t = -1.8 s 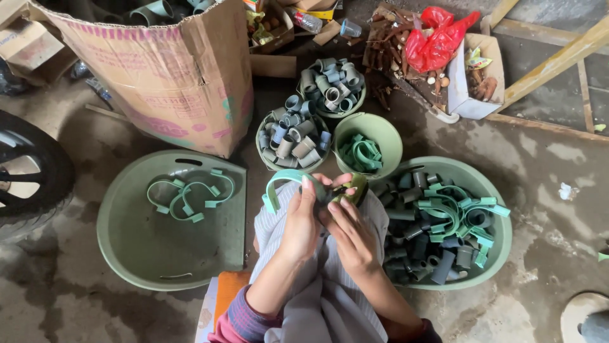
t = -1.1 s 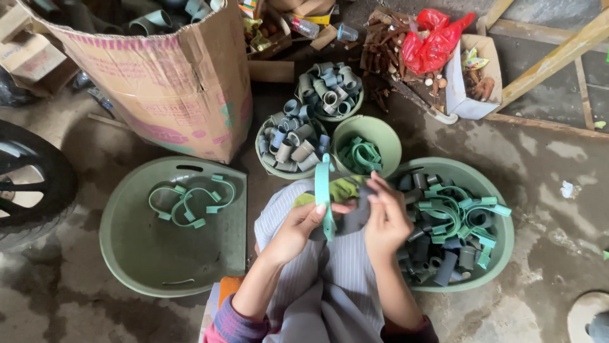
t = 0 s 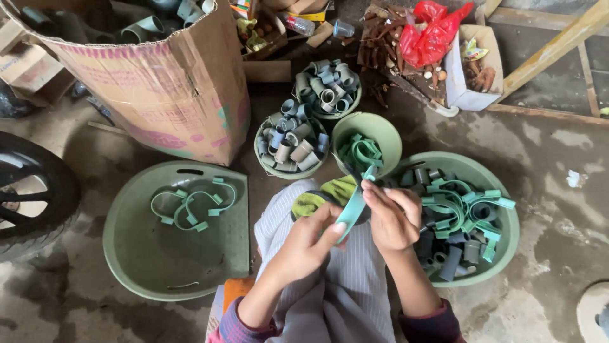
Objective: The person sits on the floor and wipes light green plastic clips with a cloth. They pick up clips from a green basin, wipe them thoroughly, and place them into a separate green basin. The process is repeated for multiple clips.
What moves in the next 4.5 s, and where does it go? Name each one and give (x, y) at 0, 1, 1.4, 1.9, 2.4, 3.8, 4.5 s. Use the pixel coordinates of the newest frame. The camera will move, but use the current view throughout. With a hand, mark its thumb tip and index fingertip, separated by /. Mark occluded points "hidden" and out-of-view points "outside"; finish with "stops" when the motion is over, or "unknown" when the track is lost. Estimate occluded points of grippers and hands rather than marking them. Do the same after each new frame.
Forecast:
light green plastic clip: (353, 207) (332, 224) (332, 226) (330, 215) (330, 204) (289, 179) (306, 207)
green and dark gray cloth: (325, 200) (339, 199) (343, 200) (349, 201) (332, 211) (331, 202) (329, 206)
left hand: (343, 224)/(342, 229) (294, 240)/(319, 238) (313, 231)/(322, 240) (307, 230)/(316, 236) (315, 224)/(325, 225) (296, 203)/(301, 196) (271, 280)/(270, 183)
right hand: (372, 196)/(365, 191) (376, 203)/(361, 199) (357, 218)/(357, 205) (381, 189)/(380, 196) (360, 211)/(337, 206) (304, 214)/(302, 201) (330, 207)/(323, 211)

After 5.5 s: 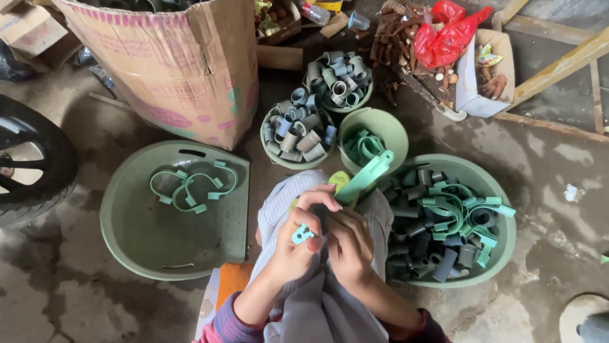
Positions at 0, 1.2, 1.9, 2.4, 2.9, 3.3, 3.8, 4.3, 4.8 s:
light green plastic clip: (343, 195) (376, 144) hidden hidden hidden hidden hidden hidden hidden
light green plastic clip: (231, 179) (231, 179) (231, 179) (231, 179) (225, 176) (263, 113) (336, 142) (345, 176) (340, 194)
green and dark gray cloth: (333, 191) hidden (322, 237) (322, 237) (322, 237) (322, 237) (311, 246) (350, 209) (337, 206)
left hand: (315, 247)/(317, 237) (364, 135)/(364, 119) (240, 184)/(243, 177) (221, 208)/(221, 200) (225, 193)/(225, 191) (258, 142)/(254, 140) (325, 168)/(323, 167) (333, 209)/(332, 203) (328, 224)/(329, 224)
right hand: (331, 221)/(323, 224) (387, 156)/(389, 150) (273, 141)/(266, 141) (244, 189)/(238, 190) (227, 178)/(224, 171) (305, 133)/(295, 110) (334, 230)/(343, 217) (377, 218)/(389, 206) (352, 214)/(336, 208)

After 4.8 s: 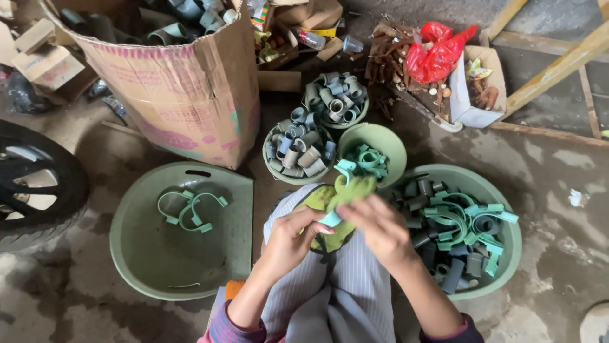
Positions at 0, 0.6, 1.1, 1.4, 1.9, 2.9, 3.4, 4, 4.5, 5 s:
light green plastic clip: (340, 195) (358, 211) (352, 209) (351, 206) (336, 218) (332, 206) (327, 209) (335, 220) (323, 229) (334, 217)
green and dark gray cloth: (338, 208) (335, 202) (333, 204) (337, 205) (329, 211) (326, 211) (325, 218) (328, 212) (323, 210) (340, 218)
left hand: (330, 225)/(331, 225) (333, 234)/(339, 242) (337, 245)/(344, 242) (335, 227)/(348, 236) (308, 231)/(312, 243) (305, 220)/(319, 237) (302, 220)/(314, 237) (293, 239)/(316, 239) (293, 237)/(313, 238) (307, 229)/(311, 242)
right hand: (352, 213)/(337, 208) (387, 187)/(383, 186) (370, 196)/(371, 203) (372, 206)/(380, 214) (365, 201)/(362, 197) (340, 219)/(339, 215) (351, 210)/(343, 209) (362, 207)/(361, 201) (352, 220)/(340, 215) (369, 218)/(367, 216)

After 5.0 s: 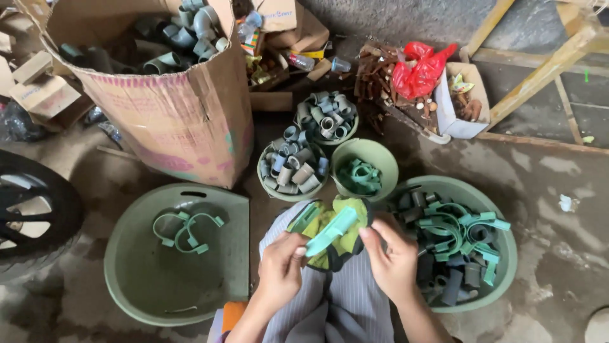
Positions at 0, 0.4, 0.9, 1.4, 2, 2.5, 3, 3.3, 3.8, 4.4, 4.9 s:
light green plastic clip: (328, 232) (329, 234) (318, 219) (314, 221) (319, 228) (307, 221) (296, 228) (305, 229) (299, 226) (311, 230) (313, 236)
green and dark gray cloth: (335, 233) (325, 229) (329, 221) (322, 229) (319, 231) (323, 223) (323, 231) (340, 233) (320, 223) (332, 237) (333, 228)
left hand: (302, 245)/(307, 259) (299, 247)/(314, 259) (291, 246)/(303, 258) (287, 248)/(306, 258) (287, 252)/(301, 263) (295, 245)/(297, 258) (291, 241)/(314, 239) (291, 233)/(299, 226) (278, 228)/(290, 215) (278, 227)/(289, 223) (278, 226)/(289, 223)
right hand: (363, 232)/(361, 230) (356, 228)/(351, 237) (317, 249)/(304, 243) (315, 222)/(311, 220) (339, 210)/(331, 207) (321, 240)/(309, 231) (325, 235)/(321, 236) (376, 227)/(370, 225) (314, 254)/(308, 240) (345, 231)/(343, 225) (340, 249)/(355, 225)

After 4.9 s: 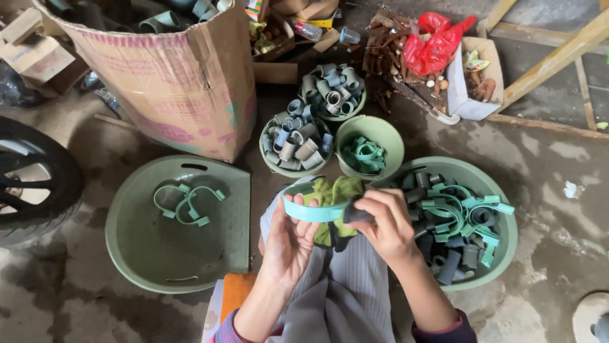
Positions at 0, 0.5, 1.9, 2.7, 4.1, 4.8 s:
light green plastic clip: (317, 212) (311, 215) (332, 205) (326, 209) (327, 206) (338, 207)
green and dark gray cloth: (338, 205) (330, 203) (337, 213) (329, 203) (313, 203) (315, 201)
left hand: (280, 201)/(292, 199) (281, 204)/(290, 205) (303, 216)/(305, 207) (302, 214)/(307, 209) (293, 240)/(334, 236) (296, 257)/(351, 214)
right hand: (345, 226)/(360, 202) (356, 219)/(350, 202) (391, 205)/(373, 202) (360, 215)/(350, 207) (342, 219)/(337, 203) (331, 246)/(324, 240)

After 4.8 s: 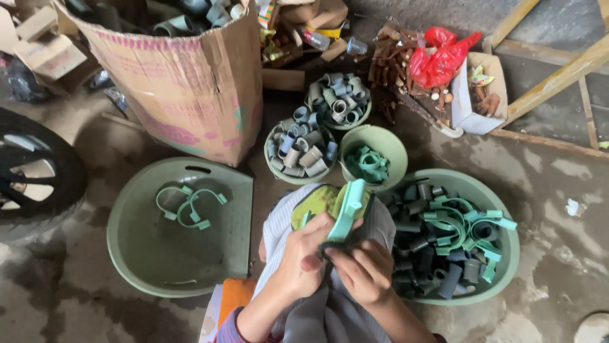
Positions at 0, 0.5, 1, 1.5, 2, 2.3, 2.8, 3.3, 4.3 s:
light green plastic clip: (345, 214) (340, 237) (339, 246) (323, 237) (312, 245) (308, 248) (318, 238) (342, 176) (368, 153)
green and dark gray cloth: (322, 208) (327, 211) (327, 212) (344, 217) (333, 218) (333, 205) (336, 216) (331, 241) (331, 241)
left hand: (305, 263)/(358, 222) (340, 252)/(319, 252) (333, 261)/(310, 264) (279, 228)/(305, 241) (312, 205)/(332, 197) (313, 201)/(327, 206) (330, 205)/(341, 206) (327, 152)/(339, 147) (354, 158)/(355, 151)
right hand: (337, 254)/(330, 247) (369, 219)/(365, 215) (369, 219)/(364, 219) (397, 247)/(383, 241) (349, 229)/(346, 221) (320, 229)/(315, 218) (328, 267)/(315, 262) (371, 241)/(378, 219) (388, 169)/(396, 161)

